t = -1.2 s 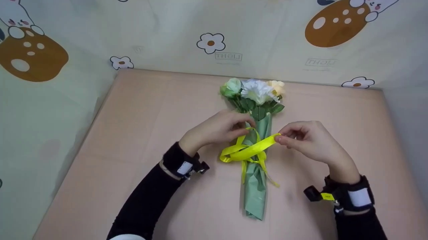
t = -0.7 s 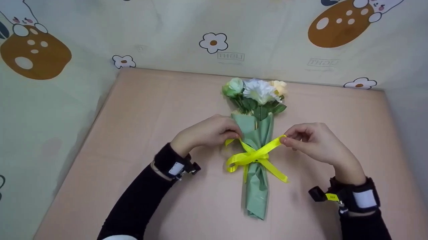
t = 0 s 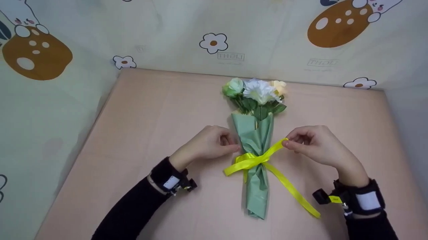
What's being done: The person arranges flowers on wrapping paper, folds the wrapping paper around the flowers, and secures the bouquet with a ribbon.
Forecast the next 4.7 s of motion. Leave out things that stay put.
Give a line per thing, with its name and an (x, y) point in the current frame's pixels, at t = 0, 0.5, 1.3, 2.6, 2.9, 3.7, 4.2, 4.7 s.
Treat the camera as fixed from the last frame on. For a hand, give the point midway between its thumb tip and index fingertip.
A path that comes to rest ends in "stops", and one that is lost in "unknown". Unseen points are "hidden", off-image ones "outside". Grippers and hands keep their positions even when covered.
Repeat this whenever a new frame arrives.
left hand: (233, 150) (245, 162) (215, 157) (202, 131) (216, 143) (228, 170) (196, 175) (215, 154)
right hand: (282, 146) (280, 147) (301, 162) (308, 143) (286, 167) (297, 189) (321, 196) (293, 167)

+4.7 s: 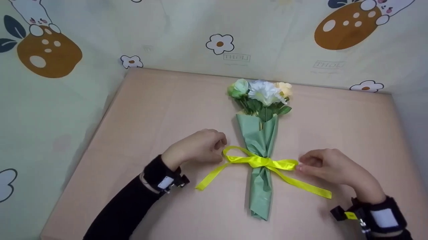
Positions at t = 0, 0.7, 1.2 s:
yellow satin ribbon: (263, 162) (261, 161) (253, 160)
left hand: (219, 154) (219, 153) (199, 152)
right hand: (297, 169) (296, 166) (315, 171)

